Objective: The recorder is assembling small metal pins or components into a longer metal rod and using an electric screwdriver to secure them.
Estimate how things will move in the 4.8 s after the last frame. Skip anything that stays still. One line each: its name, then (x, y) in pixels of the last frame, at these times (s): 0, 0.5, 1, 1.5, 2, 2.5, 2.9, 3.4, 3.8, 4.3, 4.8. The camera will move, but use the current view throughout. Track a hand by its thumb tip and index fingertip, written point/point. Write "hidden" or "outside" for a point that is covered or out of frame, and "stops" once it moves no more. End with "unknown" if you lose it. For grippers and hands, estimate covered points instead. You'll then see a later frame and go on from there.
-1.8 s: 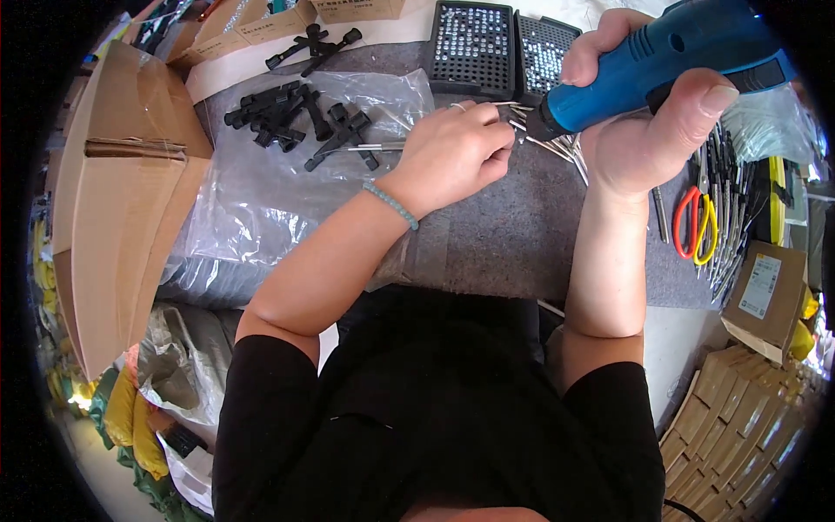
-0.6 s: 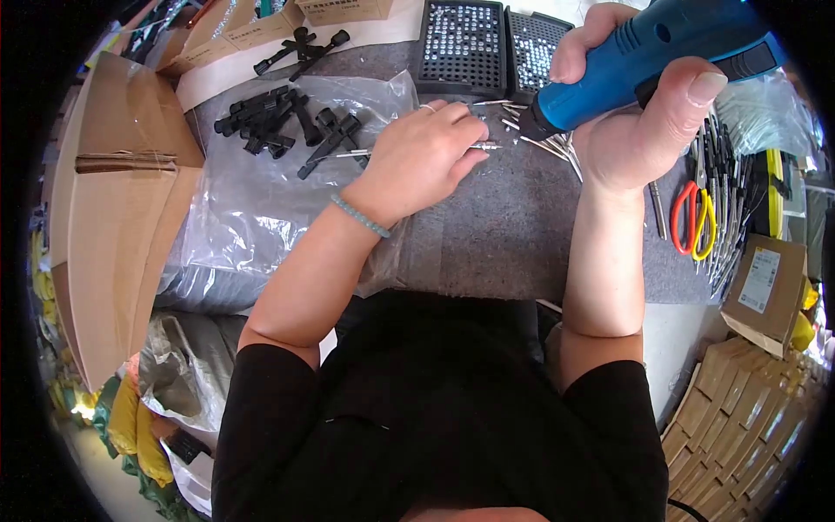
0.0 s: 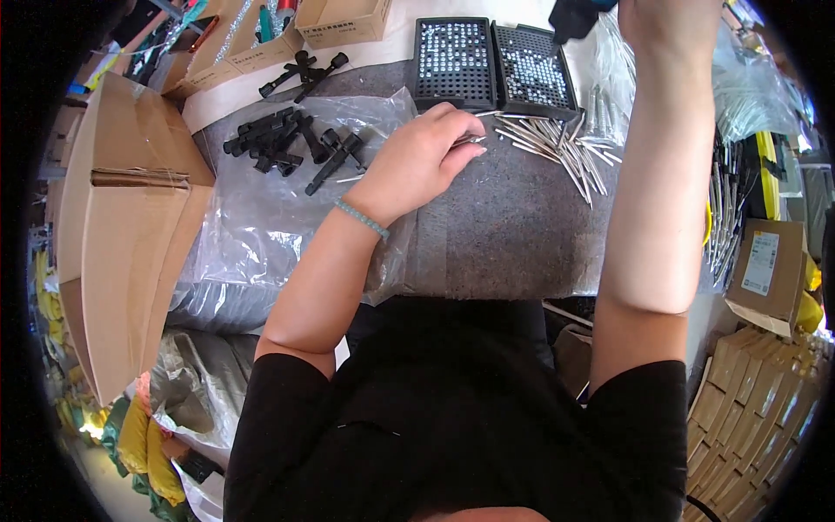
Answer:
blue electric screwdriver: (587, 8) (571, 7) (559, 7) hidden hidden hidden hidden hidden hidden hidden hidden
long thin metal rod assembly: (411, 159) (413, 159) (418, 165) (428, 167) (427, 170) (410, 172) (413, 169) (419, 171) stops
short metal pin: hidden hidden hidden hidden hidden (585, 192) (554, 176) (505, 168) (504, 169) (503, 171) hidden
left hand: (477, 152)/(476, 134) (472, 155)/(475, 135) (469, 161)/(478, 128) (475, 170)/(483, 147) (472, 172)/(481, 153) (469, 170)/(477, 152) (471, 171)/(479, 154) (476, 175)/(487, 158) (477, 179)/(487, 145) (477, 179)/(487, 143) (479, 177)/(485, 152)

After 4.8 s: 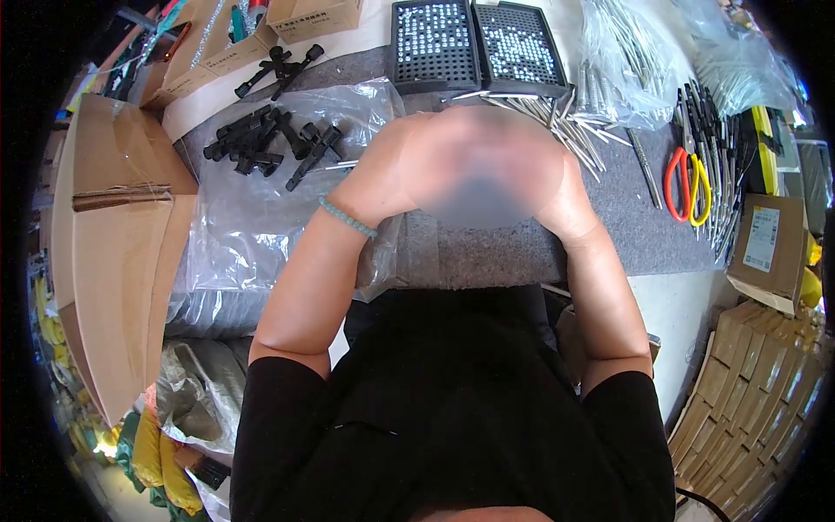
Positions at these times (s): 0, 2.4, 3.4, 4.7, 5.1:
blue electric screwdriver: hidden outside (597, 41) (612, 42) (600, 43)

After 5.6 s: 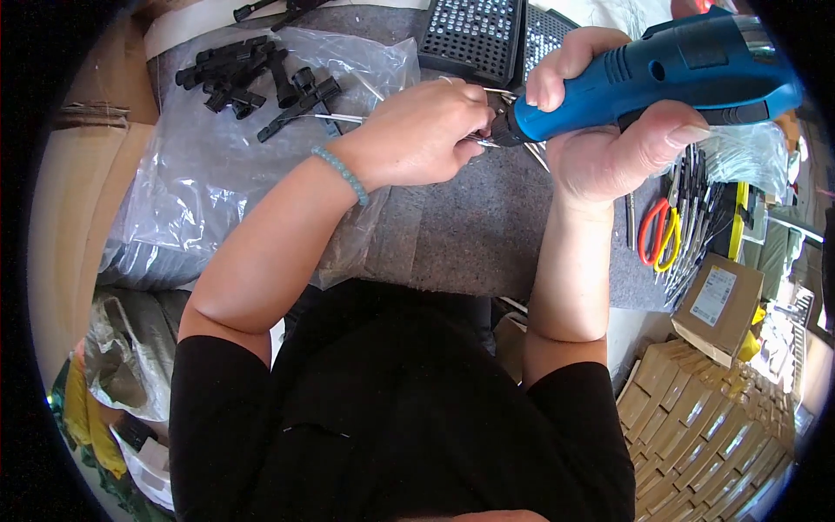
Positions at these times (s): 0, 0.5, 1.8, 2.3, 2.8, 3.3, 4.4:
blue electric screwdriver: (646, 81) (645, 75) (650, 85) (641, 67) (643, 72) (687, 11) (675, 15)
long thin metal rod assembly: (406, 130) (408, 130) (408, 131) (409, 129) (409, 129) (407, 128) (420, 116)
short metal pin: (480, 142) (482, 143) (484, 144) (485, 143) (486, 144) (484, 146) (500, 138)
right hand: (725, 197)/(664, 2) (721, 171)/outside (705, 197)/(606, 33) (705, 151)/(556, 57) (699, 174)/(588, 27) unknown

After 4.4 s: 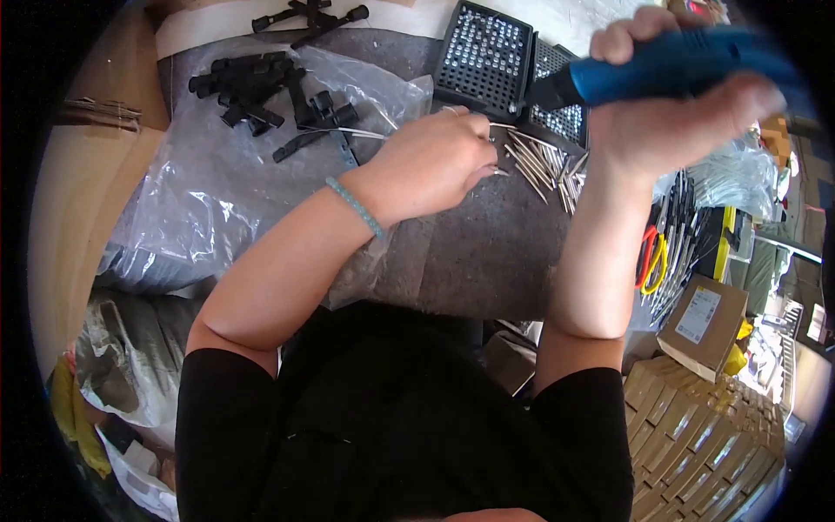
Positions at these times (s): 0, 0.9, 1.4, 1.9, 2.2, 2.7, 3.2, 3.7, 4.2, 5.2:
blue electric screwdriver: (665, 68) (646, 135) (633, 130) (634, 125) (625, 118) (709, 22) (764, 59) stops
long thin metal rod assembly: (424, 151) (415, 153) (414, 153) (413, 152) (412, 151) (408, 150) (436, 203) (466, 159) (452, 219) (450, 287)
short metal pin: (494, 171) (483, 163) (481, 162) (480, 162) (479, 162) hidden hidden hidden hidden hidden
black plastic slotted stem: (314, 134) (314, 134) (314, 134) (314, 134) (314, 134) (314, 134) (278, 182) (309, 118) (370, 216) (345, 236)
left hand: (478, 177)/(480, 167) (461, 169)/(464, 157) (461, 169)/(457, 160) unknown
right hand: (770, 149)/(687, 25) (702, 185)/(612, 74) (684, 181)/(602, 73) (686, 208)/(603, 74) (674, 195)/(590, 66) unknown

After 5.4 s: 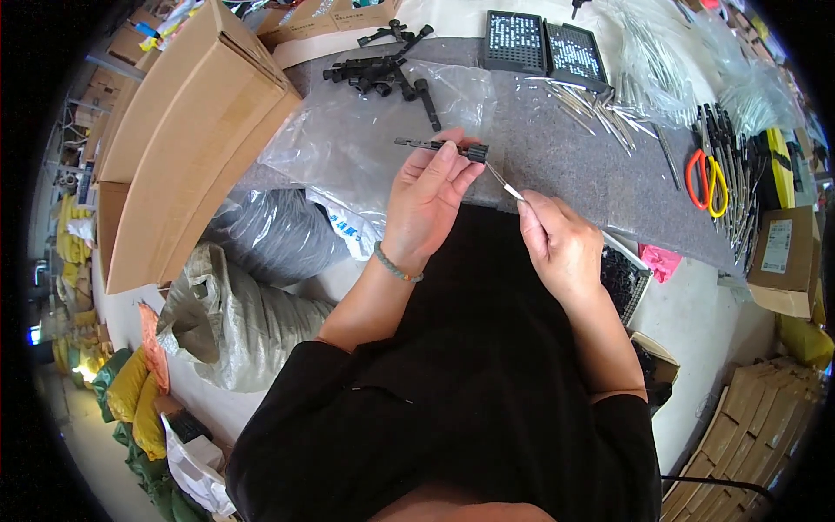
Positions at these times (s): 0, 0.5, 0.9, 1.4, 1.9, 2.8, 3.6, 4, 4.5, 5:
long thin metal rod assembly: (527, 204) (540, 198) (540, 198) (539, 198) (527, 204) (512, 187) (507, 185) (490, 180) (482, 164) (486, 161)
black plastic slotted stem: (442, 147) (457, 154) (456, 153) (460, 159) (485, 164) (471, 142) (465, 144) (449, 130) (443, 134) (438, 128)
left hand: (435, 148)/(457, 134) (448, 155)/(474, 140) (447, 153)/(472, 138) (466, 171)/(482, 146) (494, 188)/(503, 158) (479, 164)/(507, 152) (474, 160)/(504, 157) (465, 159)/(491, 152) (463, 158)/(488, 144) (457, 150)/(481, 136)
right hand: (520, 208)/(525, 197) (530, 204)/(530, 192) (530, 206)/(525, 187) (530, 201)/(515, 197) (516, 211)/(519, 170) (504, 193)/(505, 183) (498, 186)/(493, 175) (492, 173)/(482, 190) (490, 178)/(499, 153) (493, 181)/(509, 158)

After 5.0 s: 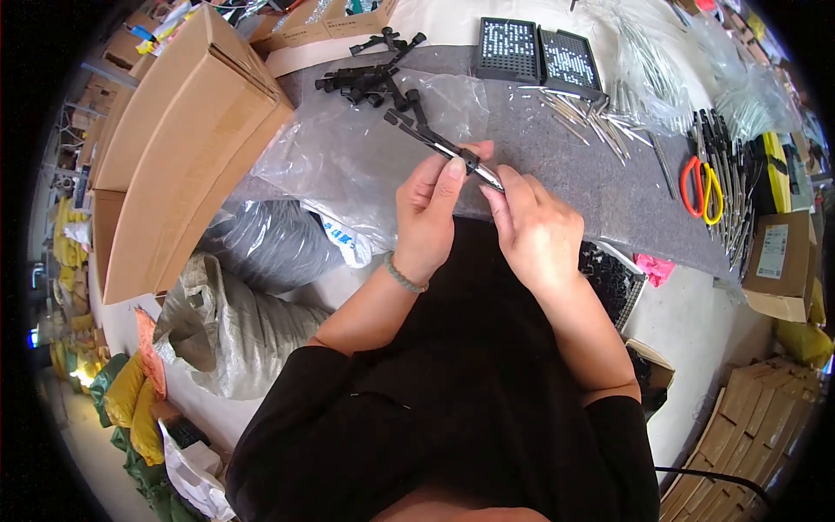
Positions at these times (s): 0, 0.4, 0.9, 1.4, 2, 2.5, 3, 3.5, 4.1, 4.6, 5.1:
long thin metal rod assembly: (480, 172) (492, 172) (738, 188) hidden hidden hidden hidden hidden hidden hidden hidden
black plastic slotted stem: (432, 140) (451, 139) (727, 147) hidden hidden hidden hidden hidden hidden hidden hidden
clear plastic bag: (370, 149) (370, 149) (370, 149) (376, 145) (393, 139) (382, 120) (382, 120) (382, 133) (390, 114) stops
small bunch of black plastic stems: (388, 44) (388, 44) (388, 44) (388, 44) (388, 44) (380, 40) (392, 57) (394, 57) (412, 55) stops
left hand: (450, 164)/(474, 149) (470, 168)/(495, 153) (407, 214)/(417, 163) (450, 185)/(446, 129) (373, 139)/(330, 111) (377, 122)/(329, 98) (322, 128)/(307, 135) (284, 147)/(279, 155) (463, 170)/(463, 132) (497, 138)/(494, 102) (551, 113)/(563, 120)
right hand: (486, 194)/(503, 171) (491, 189)/(507, 170) (719, 169)/(724, 163) (683, 147)/(705, 128) (446, 61)/(453, 61) (396, 42)/(384, 34) (417, 55)/(400, 47) (378, 81)/(370, 79) (657, 105)/(659, 102) (671, 77)/(669, 82) (564, 150)/(556, 145)

